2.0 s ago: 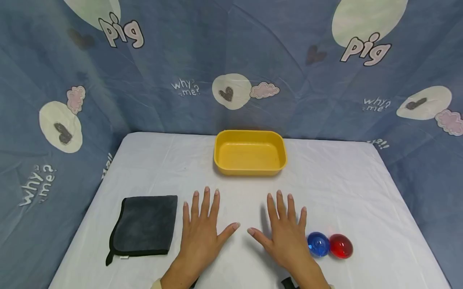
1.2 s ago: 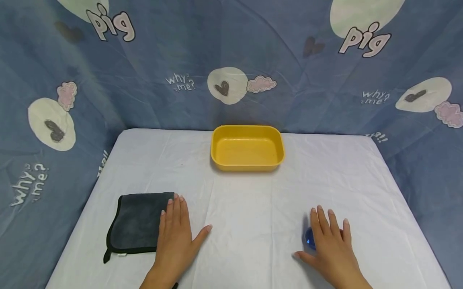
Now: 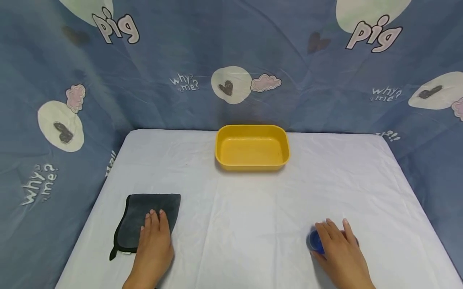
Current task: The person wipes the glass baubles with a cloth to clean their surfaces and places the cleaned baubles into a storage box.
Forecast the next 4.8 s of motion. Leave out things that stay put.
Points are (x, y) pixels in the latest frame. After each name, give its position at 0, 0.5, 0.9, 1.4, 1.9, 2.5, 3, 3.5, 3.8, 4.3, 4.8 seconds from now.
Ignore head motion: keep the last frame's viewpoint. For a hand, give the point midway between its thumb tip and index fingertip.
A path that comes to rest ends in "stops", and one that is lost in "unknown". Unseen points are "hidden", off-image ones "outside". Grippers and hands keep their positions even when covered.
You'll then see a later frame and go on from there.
dark gray cleaning cloth: (145, 218) (176, 214) (213, 221) (219, 221) (216, 217) (218, 213) (214, 212) (215, 216) (219, 217) (220, 214) (225, 211)
blue glass ball: (318, 241) (297, 242) (266, 246) (239, 248) (225, 252) (209, 250) (215, 241) (210, 241) (215, 243) (220, 235) (226, 234)
left hand: (158, 224) (173, 218) (198, 216) (193, 209) (204, 233) (212, 209) (210, 204) (208, 209) (215, 212) stops
right hand: (307, 239) (286, 242) (254, 236) (230, 221) (217, 220) (212, 226) (221, 220) (218, 227) (226, 230) (225, 229) (229, 226)

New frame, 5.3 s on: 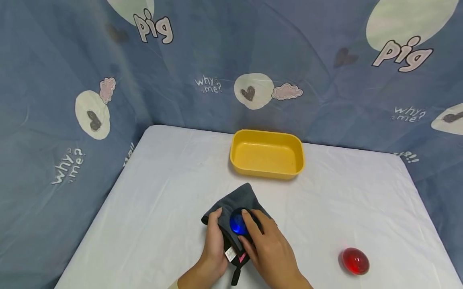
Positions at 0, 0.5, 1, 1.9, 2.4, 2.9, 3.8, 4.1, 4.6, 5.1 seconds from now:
dark gray cleaning cloth: (233, 208) (234, 211) (232, 204) (231, 204) (231, 202) (233, 202) (234, 198) stops
blue glass ball: (241, 222) (245, 221) (242, 216) (241, 217) (240, 214) (244, 214) (244, 209) stops
left hand: (222, 206) (226, 207) (221, 200) (221, 201) (220, 198) (223, 199) (224, 195) stops
right hand: (233, 222) (239, 221) (237, 215) (236, 213) (231, 214) (235, 212) (236, 210) (237, 209) (241, 206) (239, 210)

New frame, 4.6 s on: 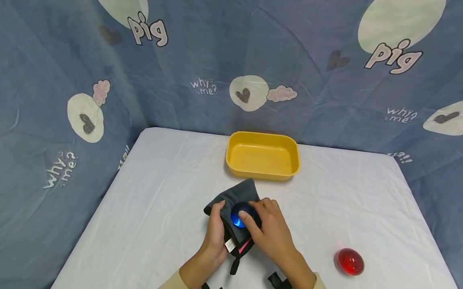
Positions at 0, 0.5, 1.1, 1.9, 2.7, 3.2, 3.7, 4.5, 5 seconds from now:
blue glass ball: (242, 215) (241, 212) (240, 214) (240, 211) (241, 209) (244, 206) (245, 212) (244, 207) (246, 207)

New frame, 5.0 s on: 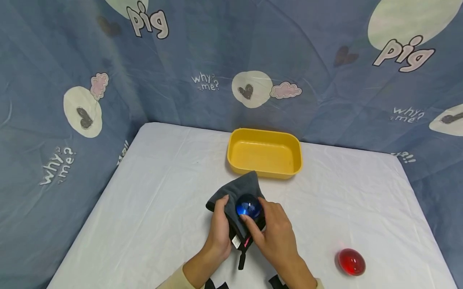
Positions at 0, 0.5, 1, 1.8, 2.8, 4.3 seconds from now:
dark gray cleaning cloth: (236, 197) (239, 199) (238, 203) (242, 212) stops
blue glass ball: (247, 207) (250, 210) (249, 212) (253, 220) (253, 224) (251, 225)
left hand: (227, 193) (230, 193) (231, 196) (239, 201) (241, 202) (237, 204)
right hand: (244, 206) (249, 208) (245, 212) (243, 218) (245, 225) (243, 227)

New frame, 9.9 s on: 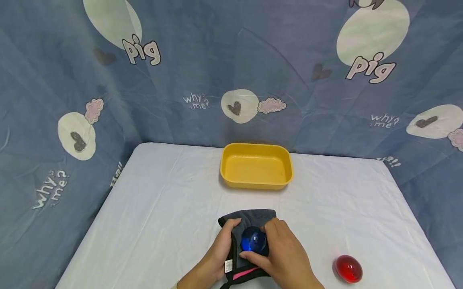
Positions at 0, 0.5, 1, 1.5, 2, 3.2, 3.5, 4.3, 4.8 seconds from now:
right hand: (244, 242) (240, 243) (244, 236) (241, 233) (243, 235) (242, 236) (244, 238) (244, 235) (239, 235)

